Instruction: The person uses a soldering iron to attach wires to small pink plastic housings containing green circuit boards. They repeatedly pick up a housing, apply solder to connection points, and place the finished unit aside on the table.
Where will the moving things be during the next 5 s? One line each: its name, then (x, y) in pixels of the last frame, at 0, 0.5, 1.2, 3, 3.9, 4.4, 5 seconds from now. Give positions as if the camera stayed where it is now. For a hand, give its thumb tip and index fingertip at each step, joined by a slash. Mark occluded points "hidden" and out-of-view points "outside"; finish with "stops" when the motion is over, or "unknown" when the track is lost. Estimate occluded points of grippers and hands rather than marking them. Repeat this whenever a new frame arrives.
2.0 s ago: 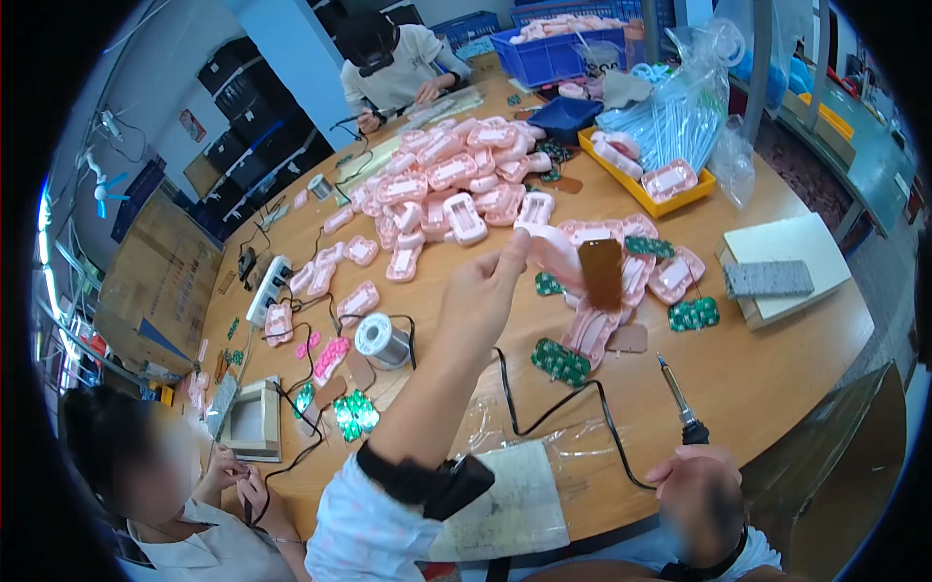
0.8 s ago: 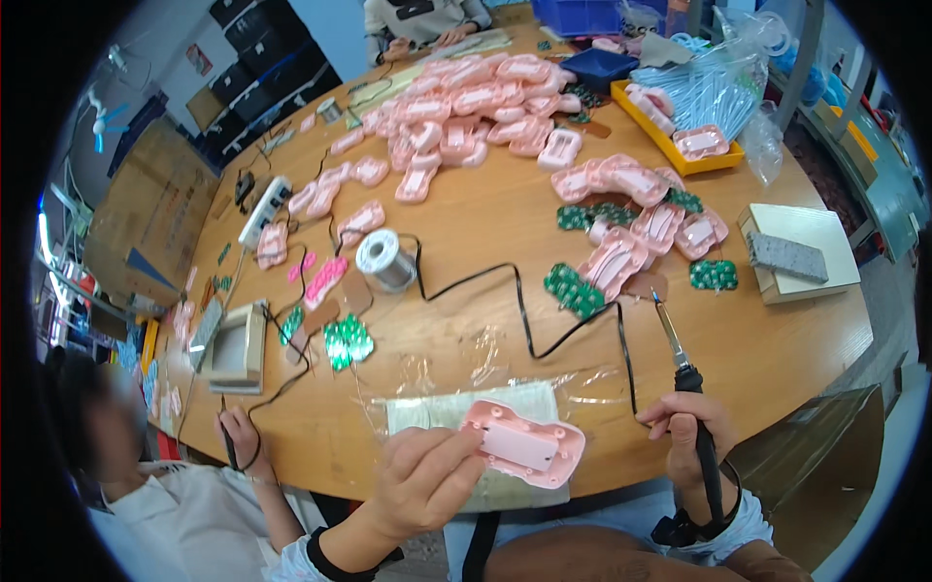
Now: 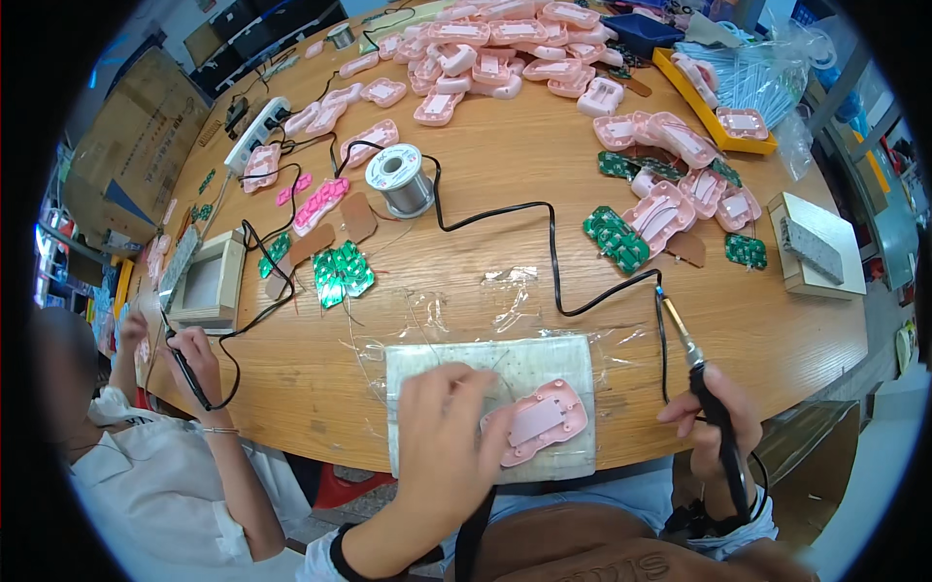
black soldering iron: (702, 378) (693, 436) (640, 466) (637, 449) (683, 414) (689, 403) (696, 315)
pink plastic housing: (536, 422) (547, 412) (546, 410) (552, 411) (527, 425) stops
green circuit board with wires: (354, 269) (354, 269) (354, 269) (354, 269) (354, 269) (312, 232) (570, 465)
solder wire strand: (396, 403) (445, 417) (446, 414) (443, 414) (435, 415) stops
left hand: (504, 429)/(496, 391) (546, 444)/(543, 434) (550, 435)/(546, 428) (546, 425)/(545, 423) (395, 327)/(385, 291) (321, 263)/(329, 238) (507, 514)/(546, 515)
right hand: (689, 433)/(696, 374) (688, 463)/(719, 432) (640, 490)/(653, 484) (635, 477)/(648, 465) (679, 439)/(701, 422) (686, 429)/(714, 404) (628, 423)/(680, 372)

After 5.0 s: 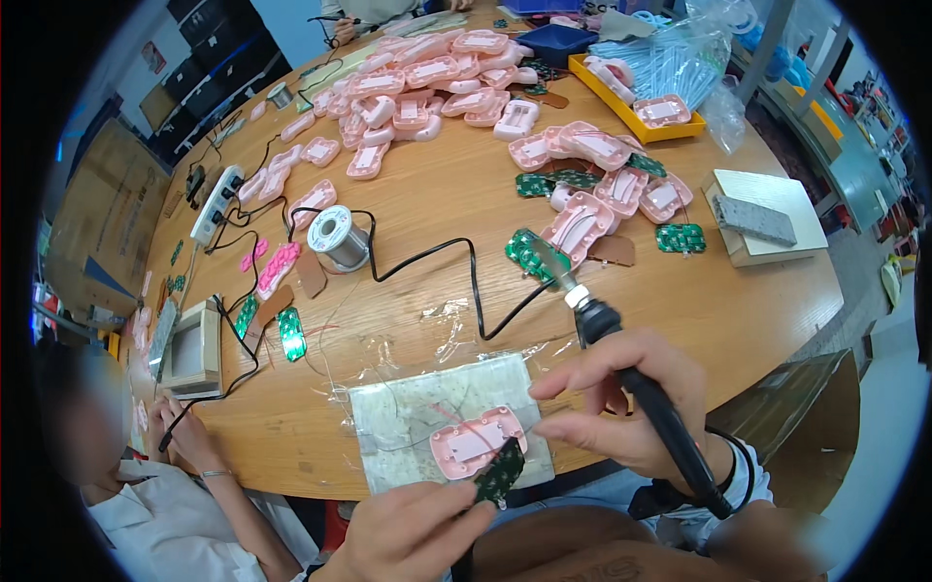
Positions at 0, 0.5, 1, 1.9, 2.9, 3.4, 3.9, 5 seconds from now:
black soldering iron: (599, 320) (569, 357) (557, 379) (620, 394) (609, 459) (604, 457) (585, 456) (584, 458)
pink plastic housing: (478, 442) (478, 442) (478, 442) (478, 442) (491, 435) stops
green circuit board with wires: (499, 471) (532, 530) (521, 509) (464, 497) (479, 477) (478, 477) (485, 470) (484, 471)
left hand: (461, 521)/(487, 518) (488, 568)/(505, 560) (479, 549)/(490, 543) (490, 475)/(478, 461) (497, 453)/(490, 447) (499, 453)/(492, 448) (498, 444)/(494, 443) (494, 445)/(491, 443)
right hand: (551, 429)/(587, 376) (554, 443)/(572, 401) (548, 477)/(561, 436) (600, 460)/(636, 381) (608, 486)/(619, 461) (606, 482)/(619, 457) (589, 479)/(598, 461) (589, 480)/(599, 461)

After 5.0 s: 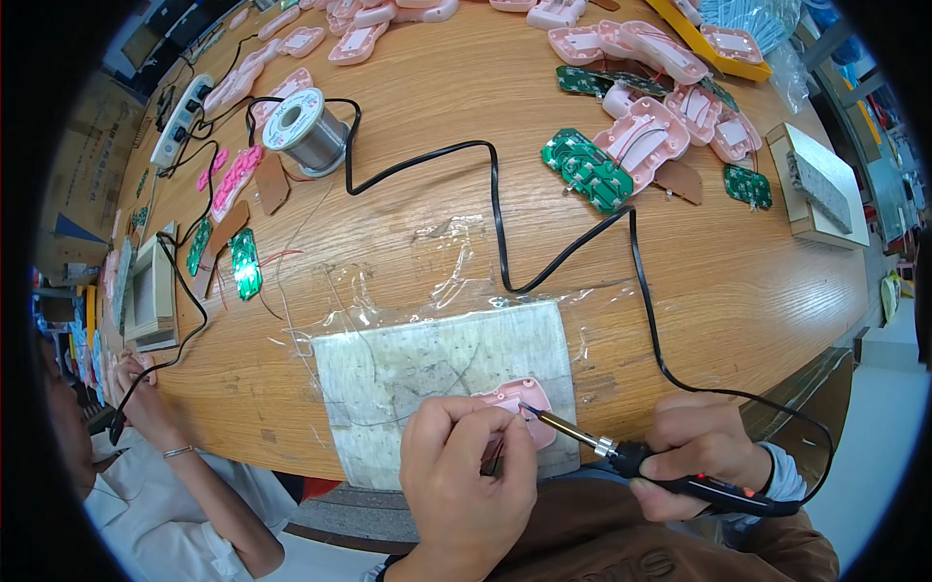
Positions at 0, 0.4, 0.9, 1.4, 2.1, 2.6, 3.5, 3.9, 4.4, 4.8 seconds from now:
black soldering iron: (629, 458) (651, 448) (650, 450) (671, 442) (751, 326) (755, 300) (750, 364) (687, 458) (630, 492) (635, 493)
pink plastic housing: (510, 413) (511, 413) (510, 411) (508, 415) (542, 123) (610, 75) stops
pink plastic housing: (357, 44) (357, 44) (357, 44) (357, 44) (357, 44) (364, 39) (488, 450) (486, 447) (498, 445) (498, 446)
green circuit board with wires: (492, 458) (492, 458) (489, 458) (483, 459) (552, 241) (631, 117) stops
solder wire strand: (376, 422) (376, 422) (376, 422) (376, 422) hidden hidden (330, 392) (369, 451) stops
left hand: (507, 424)/(503, 423) (511, 425)/(506, 425) (511, 427)/(507, 426) (503, 428)/(498, 423) (579, 175)/(509, 118) (369, 56)/(343, 40) (450, 400)/(434, 374) (489, 481)/(481, 477) (502, 469)/(496, 464) (502, 466)/(494, 463)
right hand: (629, 484)/(651, 467) (645, 475)/(674, 457) (646, 477)/(674, 460) (660, 473)/(695, 446) (754, 352)/(770, 332) (751, 327)/(774, 312) (743, 390)/(775, 368) (666, 491)/(713, 459) (627, 517)/(643, 504) (630, 517)/(644, 507)

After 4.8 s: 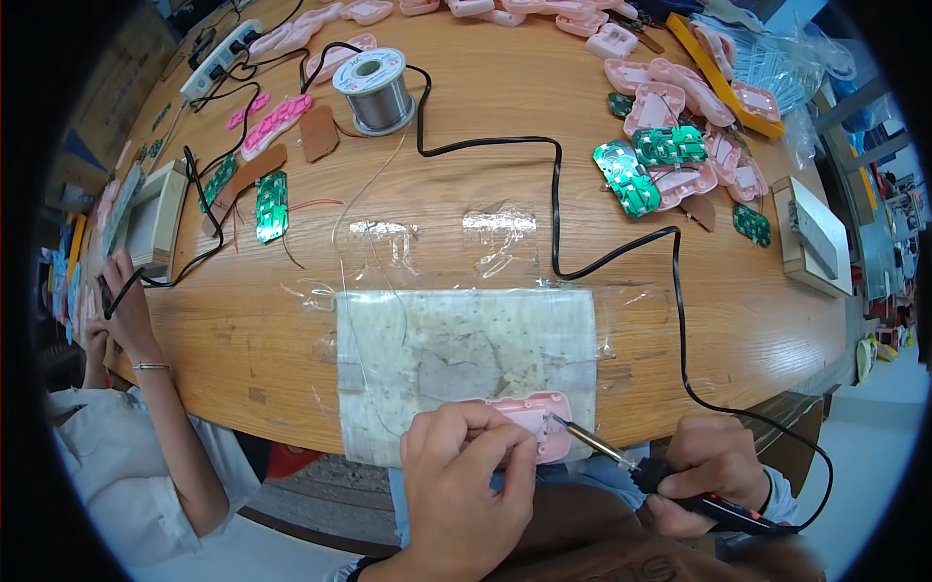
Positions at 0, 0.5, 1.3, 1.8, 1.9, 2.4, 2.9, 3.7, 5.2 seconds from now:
black soldering iron: (652, 474) (665, 481) (684, 460) (707, 419) (709, 414) (743, 372) (748, 305) (708, 372) (669, 450)
pink plastic housing: (515, 428) (517, 426) (515, 403) (515, 403) (515, 403) (515, 403) (515, 403) (515, 403) (541, 388)
green circuit board with wires: (271, 207) (271, 207) (271, 207) (271, 207) (271, 207) (202, 237) (462, 461) (505, 489) (500, 448)
solder wire strand: (386, 422) (386, 421) (361, 391) (385, 386) (390, 385) (390, 385) hidden hidden hidden
left hand: (522, 446)/(516, 442) (525, 454)/(519, 450) (516, 392)/(505, 382) (483, 395)/(456, 320) (329, 261)/(293, 239) (222, 265)/(219, 251) (495, 475)/(479, 435) (577, 469)/(564, 462) (536, 417)/(526, 422)
right hand: (642, 502)/(666, 483) (656, 511)/(683, 489) (672, 489)/(706, 465) (704, 451)/(730, 425) (705, 442)/(732, 415) (757, 445)/(746, 369) (672, 402)/(727, 351) (613, 467)/(665, 436) (663, 476)/(689, 460)

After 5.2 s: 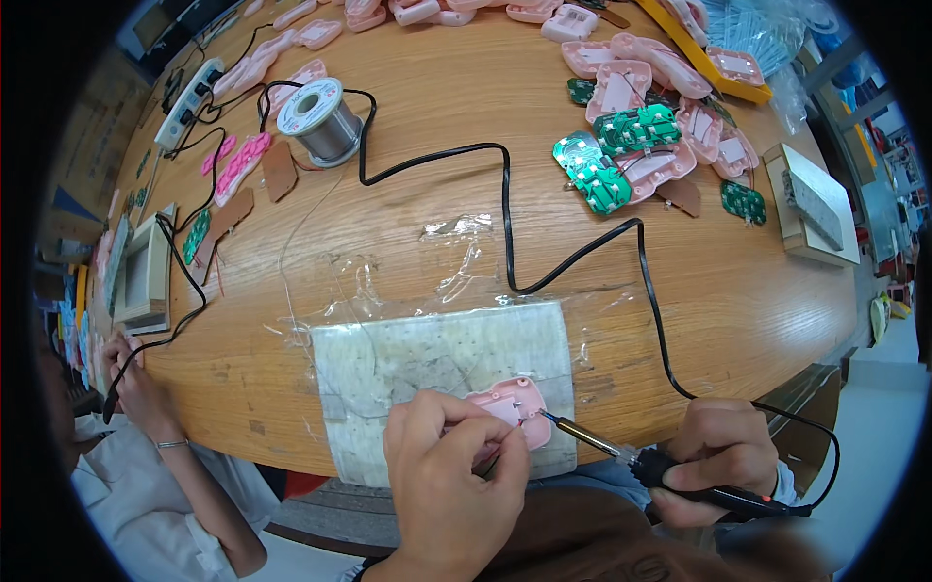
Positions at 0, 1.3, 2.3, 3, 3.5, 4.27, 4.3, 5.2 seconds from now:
black soldering iron: (651, 466) (624, 455) (679, 436) (757, 311) (749, 313) (751, 355) (751, 357) (683, 424)
pink plastic housing: (504, 413) (505, 415) (492, 422) (564, 71) stops
pink plastic housing: outside outside outside outside (521, 4) (497, 429) (496, 429) (508, 404)
green circuit board with wires: (486, 463) hidden hidden (573, 119) stops
solder wire strand: (328, 427) (328, 427) (328, 427) (328, 427) (328, 427) (328, 427) (328, 427) (358, 403)
left hand: (511, 437)/(500, 442) (506, 425)/(496, 432) (506, 446)/(479, 422) (517, 25)/(481, 8) (494, 52)/(495, 33) (475, 456)/(464, 408) (469, 447)/(452, 400) (483, 434)/(479, 422)
right hand: (647, 492)/(671, 478) (626, 480)/(642, 469) (664, 468)/(701, 445) (760, 331)/(776, 325) (741, 336)/(768, 327) (743, 382)/(776, 364) (744, 386)/(778, 367) (665, 458)/(714, 428)

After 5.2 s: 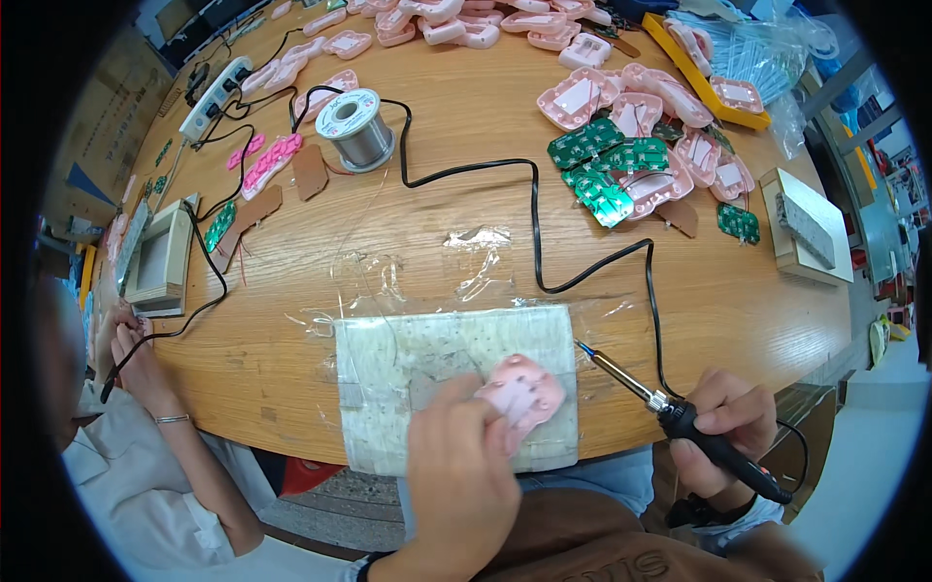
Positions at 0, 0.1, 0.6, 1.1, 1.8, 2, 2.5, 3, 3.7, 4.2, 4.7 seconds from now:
black soldering iron: (677, 418) (677, 421) (671, 466) (644, 473) (650, 455) (658, 451) (705, 400) (714, 376) (781, 279) (739, 305) (738, 377)
pink plastic housing: (517, 399) (538, 414) (524, 410) (523, 409) (527, 410) (528, 409) (537, 405) stops
brown-backed circuit board with wires: (258, 208) (258, 208) (258, 208) (258, 208) (258, 208) (258, 208) (258, 208) (322, 208) (560, 543) (577, 475) (539, 492)
solder wire strand: (382, 379) (385, 378) (400, 370) (396, 372) (398, 364) (397, 363) hidden hidden hidden hidden hidden
left hand: (493, 424)/(490, 413) (525, 422)/(524, 408) (540, 440)/(533, 436) (538, 443)/(530, 438) (546, 425)/(537, 427) (537, 419)/(532, 420) (277, 253)/(261, 225) (248, 237)/(262, 234) (554, 485)/(587, 383) (573, 470)/(604, 426) (524, 423)/(532, 393)
right hand: (661, 450)/(706, 420) (663, 452)/(708, 422) (655, 494)/(687, 471) (644, 501)/(658, 491) (645, 482)/(661, 471) (654, 481)/(670, 467) (704, 425)/(730, 406) (744, 451)/(735, 371) (698, 391)/(763, 331) (660, 396)/(720, 343) (644, 489)/(724, 411)

